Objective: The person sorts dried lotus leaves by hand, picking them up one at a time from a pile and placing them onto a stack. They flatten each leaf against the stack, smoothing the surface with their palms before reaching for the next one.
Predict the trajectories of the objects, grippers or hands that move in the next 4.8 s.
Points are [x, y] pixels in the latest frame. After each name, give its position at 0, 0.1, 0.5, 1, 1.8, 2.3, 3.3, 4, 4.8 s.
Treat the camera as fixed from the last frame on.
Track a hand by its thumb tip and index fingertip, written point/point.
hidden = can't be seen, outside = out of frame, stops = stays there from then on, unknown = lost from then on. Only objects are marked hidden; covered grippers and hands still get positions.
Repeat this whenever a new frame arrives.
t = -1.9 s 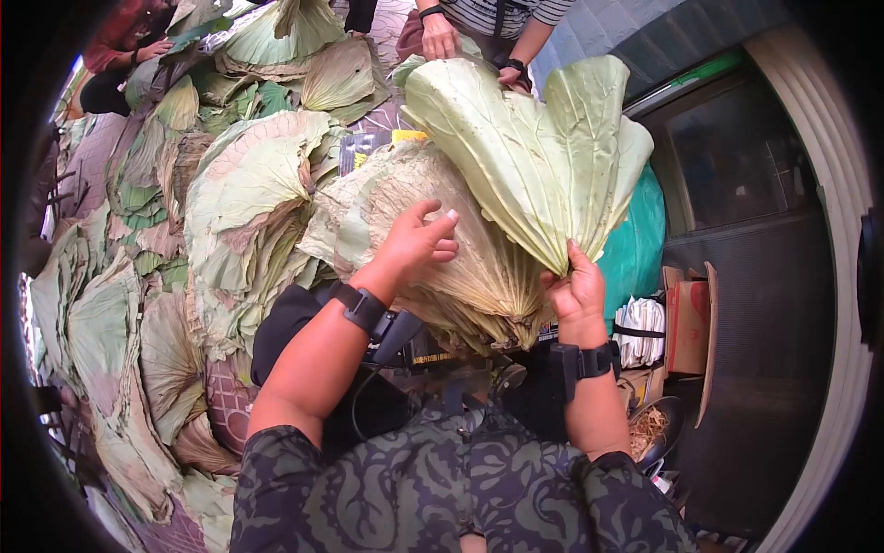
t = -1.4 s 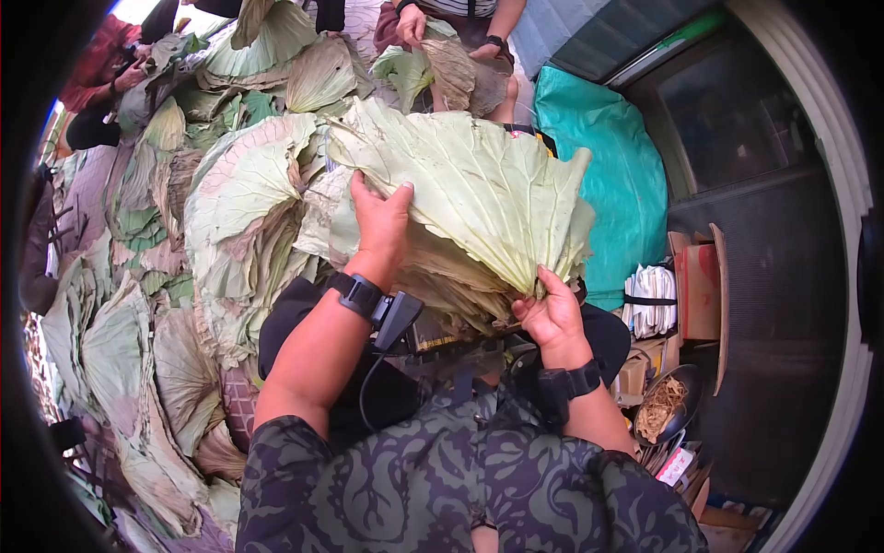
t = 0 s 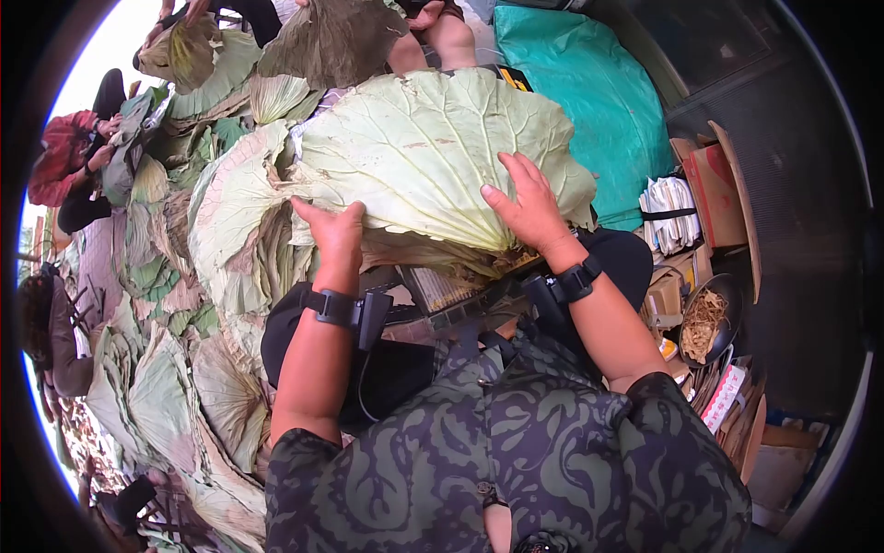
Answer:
large pale green lotus leaf: [439, 159] [435, 156] [423, 155] [329, 177] stops
pinkish brown lotus leaf: [336, 39] [336, 39] [336, 39] [336, 39] [336, 29] [451, 15] [443, 128] [449, 139] [432, 145]
left hand: [355, 205]/[293, 197] [352, 203]/[287, 198] [400, 188]/[360, 139] [408, 191]/[388, 157] [403, 187]/[383, 155] [426, 201]/[416, 170] [402, 160]/[353, 145] [395, 169]/[349, 153] [462, 215]/[452, 179]
right hand: [485, 191]/[504, 154] [473, 206]/[487, 172] [479, 206]/[485, 173] [410, 99]/[415, 83] [386, 23]/[394, 20] [531, 82]/[523, 78] [525, 137]/[531, 115] [473, 199]/[474, 171] [472, 203]/[474, 172]

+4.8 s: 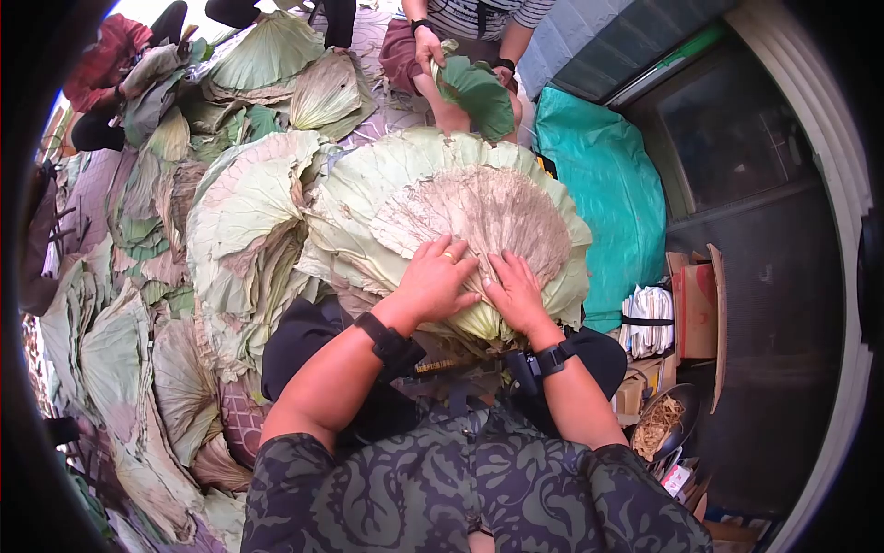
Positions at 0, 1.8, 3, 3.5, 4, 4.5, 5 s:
crinkled green lotus leaf: [475, 94] [475, 94] [493, 112] [573, 138] [502, 215] [487, 212] [482, 212]
left hand: [474, 295]/[474, 259] [464, 298]/[468, 261] [461, 293]/[465, 258] [469, 277]/[469, 238] [456, 233]/[427, 199] [417, 218]/[405, 181] [394, 234]/[391, 204]

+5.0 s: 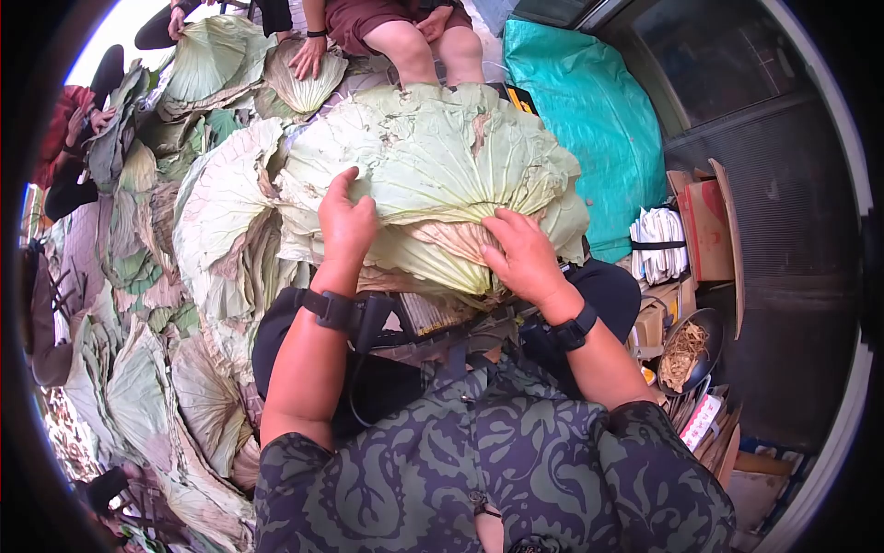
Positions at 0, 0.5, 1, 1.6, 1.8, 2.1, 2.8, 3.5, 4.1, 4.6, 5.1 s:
crinkled green lotus leaf: [453, 156] [443, 157] [352, 202] stops
brown lotus leaf with green center: hidden hidden [373, 28] [373, 28] [373, 28] [373, 28] [373, 28] [451, 96] [471, 150] [465, 150] [462, 163]
left hand: [361, 200]/[353, 170] [381, 190]/[348, 153] [441, 256]/[434, 207] [440, 255]/[429, 209] [474, 243]/[457, 204] [493, 251]/[476, 213] [494, 255]/[477, 218] [402, 63]/[370, 64] [480, 225]/[470, 212] [463, 224]/[457, 222] [463, 225]/[457, 228]
right hand: [487, 249]/[487, 220] [483, 248]/[488, 216] [466, 260]/[476, 222] [465, 260]/[477, 224] [475, 256]/[485, 224] [515, 268]/[527, 241] [532, 260]/[547, 230] [474, 237]/[466, 220] [522, 188]/[519, 166] [521, 203]/[522, 174] [514, 210]/[520, 183]

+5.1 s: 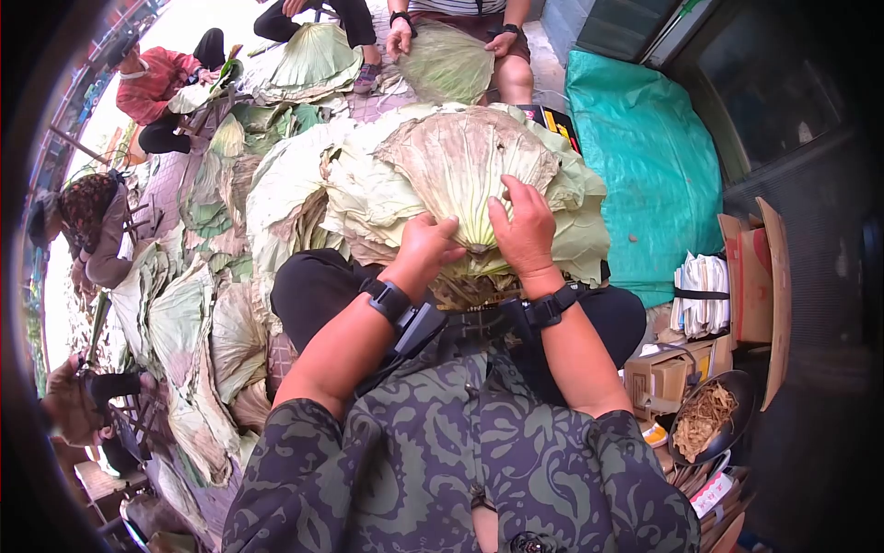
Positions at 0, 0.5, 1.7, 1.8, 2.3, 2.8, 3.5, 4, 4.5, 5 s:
olive tan lotus leaf: [447, 64] [447, 64] [447, 64] [447, 64] [453, 73] [475, 33] [469, 152] [456, 157] stops
left hand: [456, 216]/[454, 220] [460, 213]/[458, 200] [466, 235]/[468, 214] [465, 235]/[468, 214] [459, 234]/[464, 212] [457, 233]/[463, 213] [444, 200]/[434, 180] [451, 224]/[455, 205] [443, 222]/[432, 187] [440, 223]/[433, 190]
right hand: [492, 204]/[503, 181] [470, 230]/[477, 208] [554, 139]/[557, 129] [552, 127]/[559, 115] [464, 52]/[473, 44] [517, 31]/[519, 25] [470, 221]/[477, 205] [469, 223]/[474, 209] [488, 219]/[495, 201] [452, 226]/[462, 200]

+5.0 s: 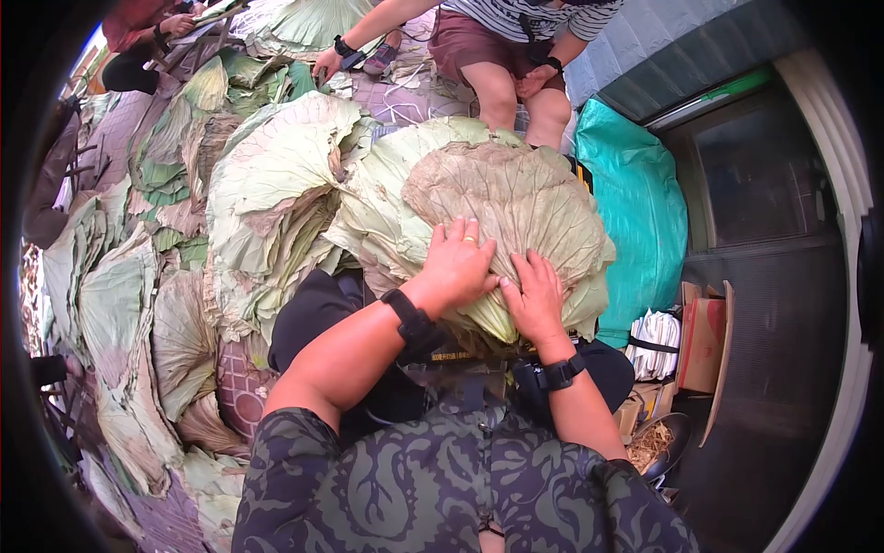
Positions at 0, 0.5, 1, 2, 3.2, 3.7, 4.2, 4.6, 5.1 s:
tan dried lotus leaf: hidden hidden hidden hidden [522, 86] [522, 86] [522, 86] [522, 95] [584, 113]
right hand: [506, 282]/[518, 255] [503, 286]/[517, 256] [503, 286]/[516, 256] [503, 286]/[516, 256] [503, 288]/[517, 257] [502, 287]/[517, 257] [544, 234]/[579, 200] [547, 109]/[565, 101] [634, 178]/[625, 173]

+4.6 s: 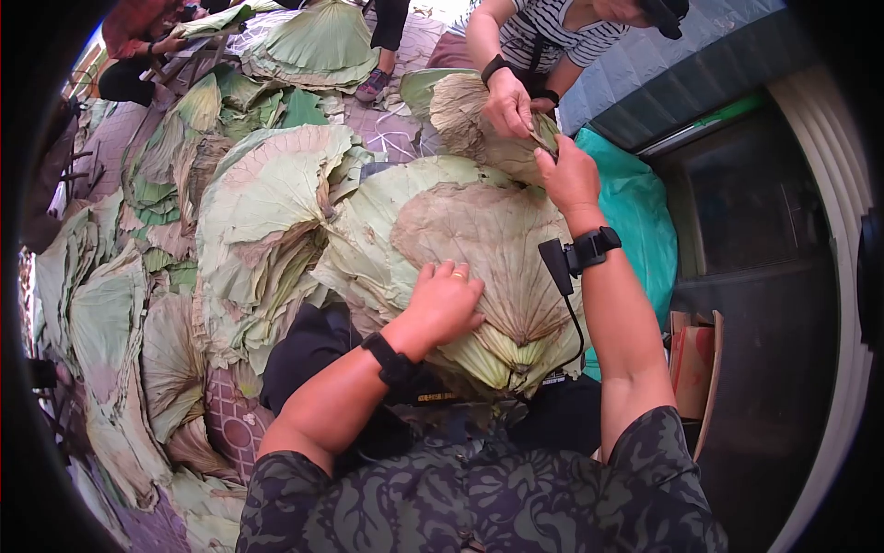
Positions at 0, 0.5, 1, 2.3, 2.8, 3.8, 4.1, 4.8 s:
tan dried lotus leaf: [514, 138] [576, 157] [533, 247] [519, 258] [494, 256] stops
small brown dried lotus leaf: hidden [493, 122] [493, 122] [493, 122] [493, 122] [493, 122] [493, 122] [515, 111]
left hand: [476, 318]/[474, 284] [480, 308]/[478, 278] [504, 280]/[498, 261] [483, 275]/[466, 230] [486, 317]/[490, 286] [480, 321]/[488, 289] [480, 320]/[492, 288] [485, 313]/[491, 282]
right hand: [539, 152]/[557, 143] [624, 223]/[615, 217] [565, 308]/[555, 297] [500, 334]/[513, 306] [499, 335]/[512, 307] [524, 144]/[551, 117] [514, 136]/[515, 127] [613, 191]/[613, 179]

